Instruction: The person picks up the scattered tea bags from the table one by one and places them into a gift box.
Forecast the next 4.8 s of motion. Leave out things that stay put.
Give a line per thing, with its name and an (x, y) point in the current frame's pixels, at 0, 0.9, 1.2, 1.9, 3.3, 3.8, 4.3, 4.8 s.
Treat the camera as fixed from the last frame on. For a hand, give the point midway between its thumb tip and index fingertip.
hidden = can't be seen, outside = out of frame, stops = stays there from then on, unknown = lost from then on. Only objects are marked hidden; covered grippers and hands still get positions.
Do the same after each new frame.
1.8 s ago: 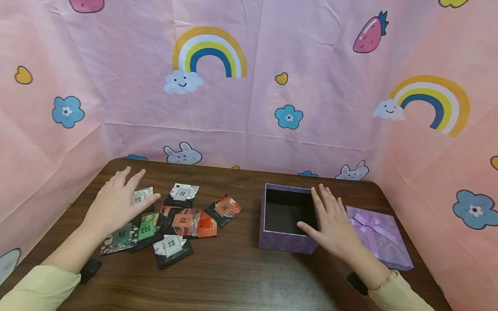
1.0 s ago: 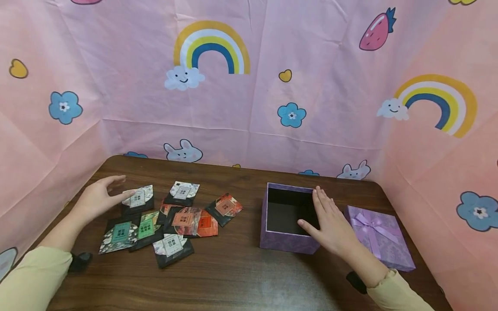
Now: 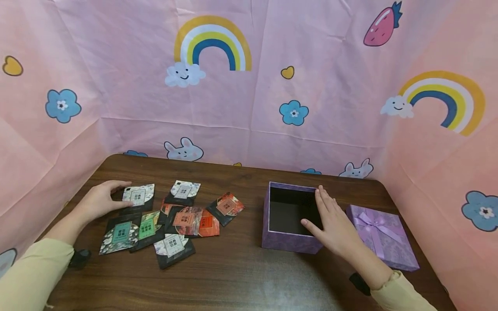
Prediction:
white and black tea bag: (138, 199) (137, 196) (139, 195) (159, 177) (267, 180) (289, 194) (294, 209) (292, 215)
left hand: (126, 194) (124, 187) (124, 183) (144, 165) (251, 164) (274, 182) (282, 196) (283, 204)

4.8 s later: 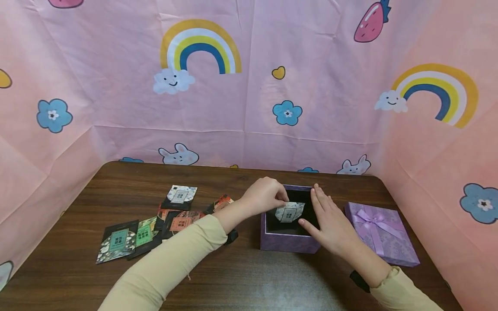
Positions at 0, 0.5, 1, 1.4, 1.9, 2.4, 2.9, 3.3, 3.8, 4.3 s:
left hand: (279, 204) (279, 205) (280, 204) (269, 190) (234, 176) (199, 169) (180, 171) (173, 177) (173, 183) (175, 189)

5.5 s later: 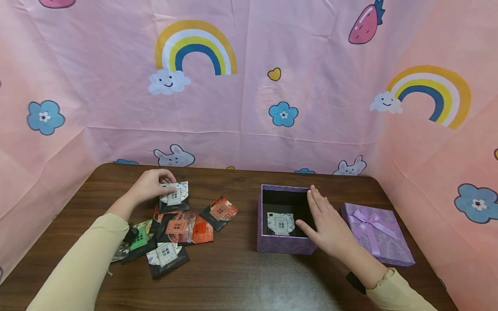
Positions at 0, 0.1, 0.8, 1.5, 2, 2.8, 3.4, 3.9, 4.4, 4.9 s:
white and black tea bag: (174, 197) (173, 196) (174, 183) (204, 174) (230, 175) (269, 183) (283, 199) (285, 216) (283, 221) (280, 222)
left hand: (169, 187) (167, 185) (166, 171) (195, 159) (223, 158) (262, 168) (279, 185) (280, 202) (278, 208) (277, 203)

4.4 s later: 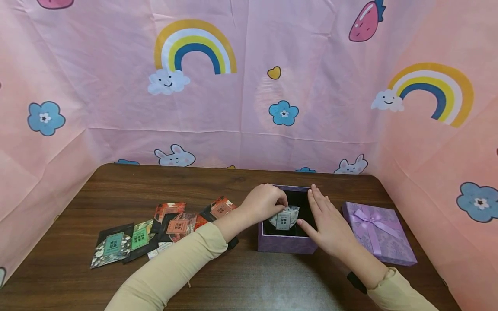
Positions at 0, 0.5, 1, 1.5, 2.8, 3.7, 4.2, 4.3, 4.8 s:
left hand: (278, 207) (278, 202) (268, 193) (248, 188) (225, 204) (227, 209) stops

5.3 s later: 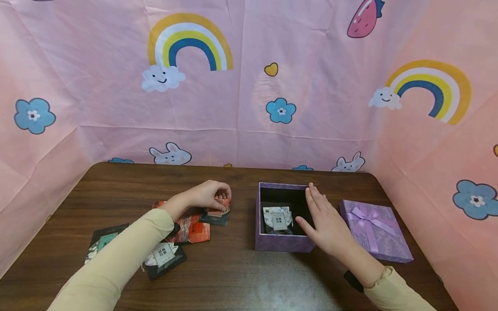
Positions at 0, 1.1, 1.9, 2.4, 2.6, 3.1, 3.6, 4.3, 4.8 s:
red and black tea bag: (216, 211) (213, 198) (235, 181) (262, 186) (272, 193) (278, 208) (277, 217) (275, 219) (272, 221)
left hand: (220, 205) (213, 181) (234, 161) (264, 166) (274, 173) (281, 189) (281, 202) stops

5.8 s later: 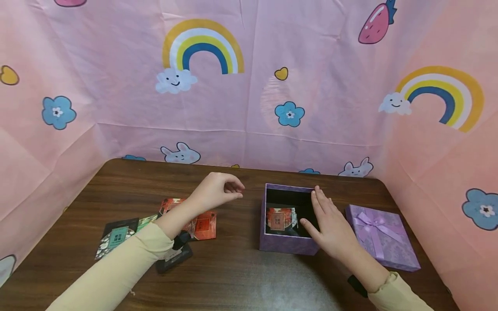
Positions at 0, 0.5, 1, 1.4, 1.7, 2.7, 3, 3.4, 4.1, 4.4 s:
red and black tea bag: (190, 226) (190, 226) (190, 226) (190, 226) (190, 226) (179, 221) (178, 216) (177, 210) (190, 197) (202, 186)
left hand: (235, 193) (209, 194) (193, 201) (190, 209) (188, 214) (192, 210) (190, 205) (187, 199) (189, 183) (195, 173)

